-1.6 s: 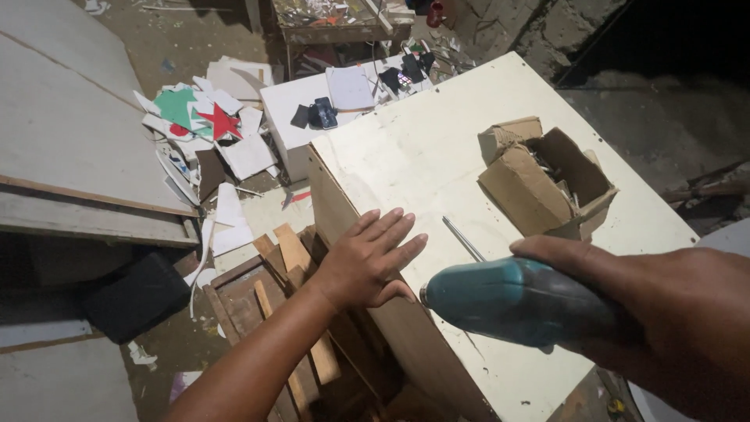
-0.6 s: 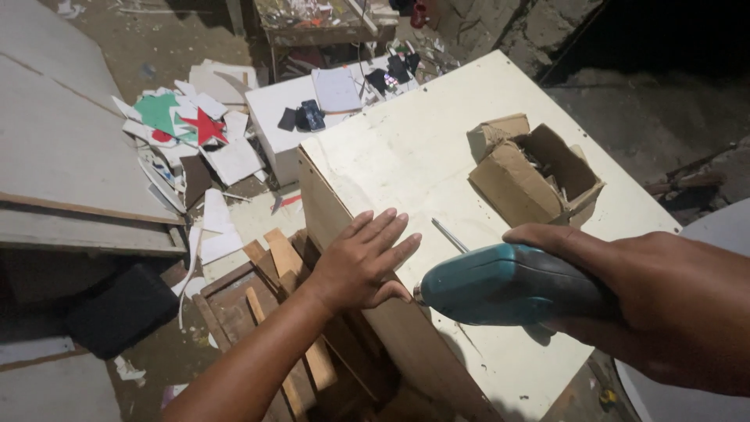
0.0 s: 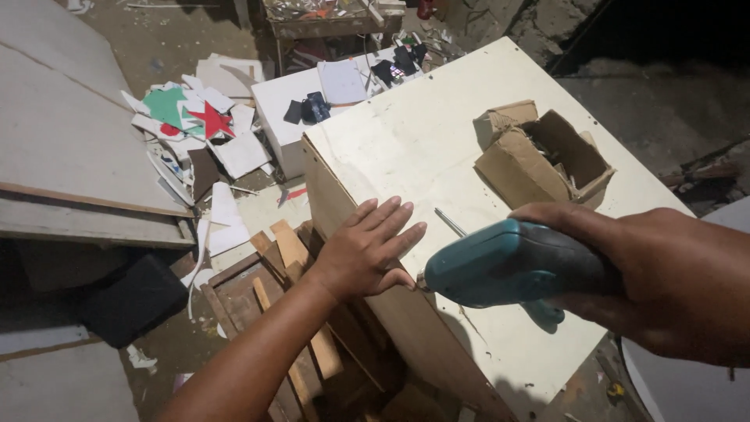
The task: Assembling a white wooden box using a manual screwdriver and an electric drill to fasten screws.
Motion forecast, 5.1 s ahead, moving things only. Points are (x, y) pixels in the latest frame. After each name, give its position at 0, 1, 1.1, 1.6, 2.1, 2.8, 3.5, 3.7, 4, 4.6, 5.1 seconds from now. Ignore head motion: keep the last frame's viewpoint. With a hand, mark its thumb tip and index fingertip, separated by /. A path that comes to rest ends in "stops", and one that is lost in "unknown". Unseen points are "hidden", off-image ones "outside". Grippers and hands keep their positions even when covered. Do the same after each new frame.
teal electric drill: (513, 265) outside outside (642, 193) (639, 200) stops

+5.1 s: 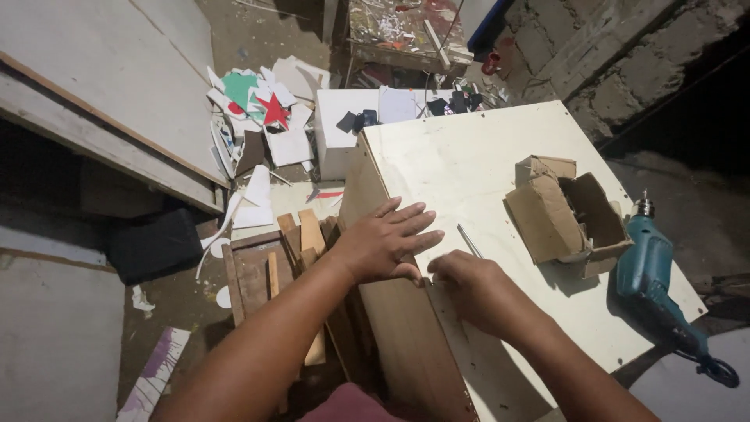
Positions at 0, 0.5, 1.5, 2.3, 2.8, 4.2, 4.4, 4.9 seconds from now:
right hand: (453, 285)/(434, 279) (432, 285)/(420, 270) (437, 287)/(456, 292) (427, 282)/(450, 291) (430, 281)/(447, 285) (423, 282)/(449, 292) (433, 282)/(444, 289) (430, 283)/(442, 292)

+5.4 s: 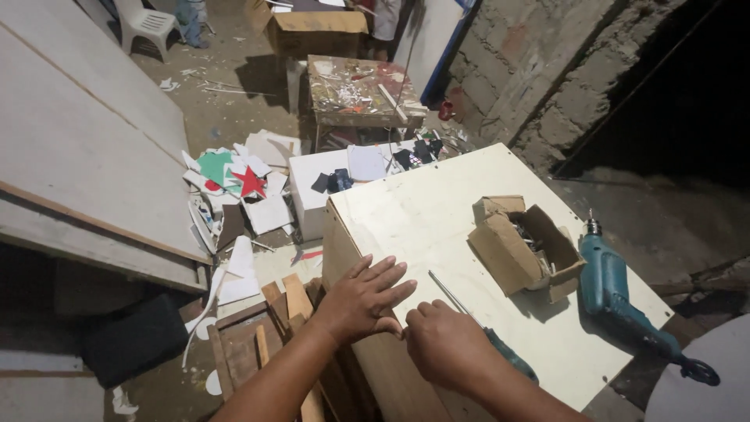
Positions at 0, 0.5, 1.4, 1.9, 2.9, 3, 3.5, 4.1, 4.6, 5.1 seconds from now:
green-handled screwdriver: (490, 334) (490, 334) (490, 334) (490, 334) (490, 334) (490, 334) (517, 335) (489, 334) (433, 306) (432, 293)
right hand: (414, 334)/(421, 338) (407, 331)/(422, 337) (413, 333)/(420, 336) (417, 336)/(417, 337) (427, 340)/(443, 332) (473, 342)/(476, 317) (538, 366)/(543, 342) (523, 351)/(533, 328) (442, 309)/(423, 269) (430, 295)/(416, 246)

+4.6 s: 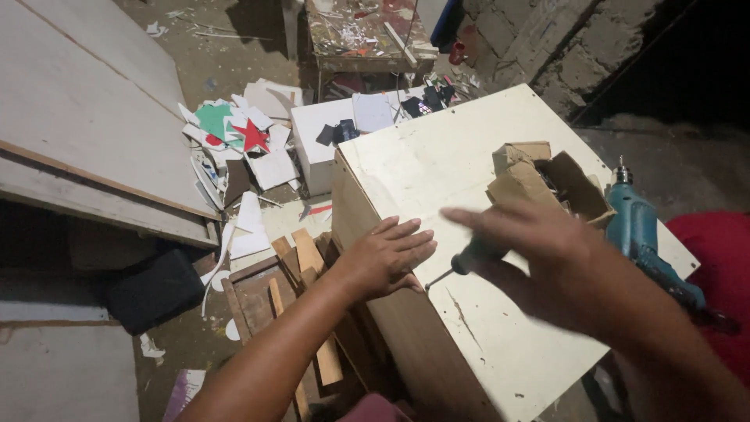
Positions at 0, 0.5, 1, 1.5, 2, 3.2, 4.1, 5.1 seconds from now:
green-handled screwdriver: (465, 261) (464, 247) (483, 254) (471, 240) (483, 233) (489, 272) (484, 277) (470, 243)
left hand: (421, 287)/(436, 244) (422, 284)/(435, 243) (423, 284)/(439, 243) (421, 283)/(438, 243) (443, 293)/(449, 261) (435, 290)/(437, 297) (444, 287)/(451, 282) (426, 294)/(438, 292)
right hand: (473, 264)/(454, 222) (460, 250)/(445, 196) (466, 258)/(442, 230) (449, 231)/(467, 199) (441, 218)/(496, 223) (513, 288)/(475, 251) (489, 331)/(450, 292) (453, 258)/(422, 251)

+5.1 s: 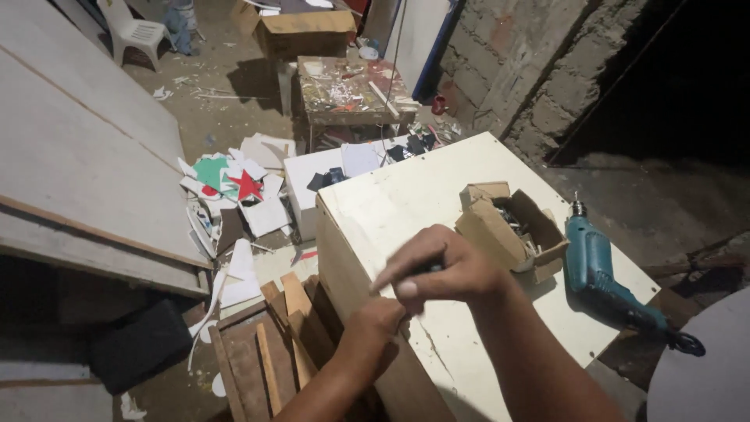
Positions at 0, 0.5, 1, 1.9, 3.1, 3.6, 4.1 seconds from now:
green-handled screwdriver: (422, 272) (412, 289) (417, 271) (429, 279) (439, 330) (441, 329) (452, 333)
left hand: (396, 326)/(405, 323) (402, 327)/(414, 321) (409, 318)/(413, 319) unknown
right hand: (396, 284)/(371, 279) (395, 270)/(364, 254) (390, 282)/(361, 268) (434, 205)/(440, 223) (397, 323)/(398, 306) (400, 325)/(398, 302) (407, 332)/(388, 307)

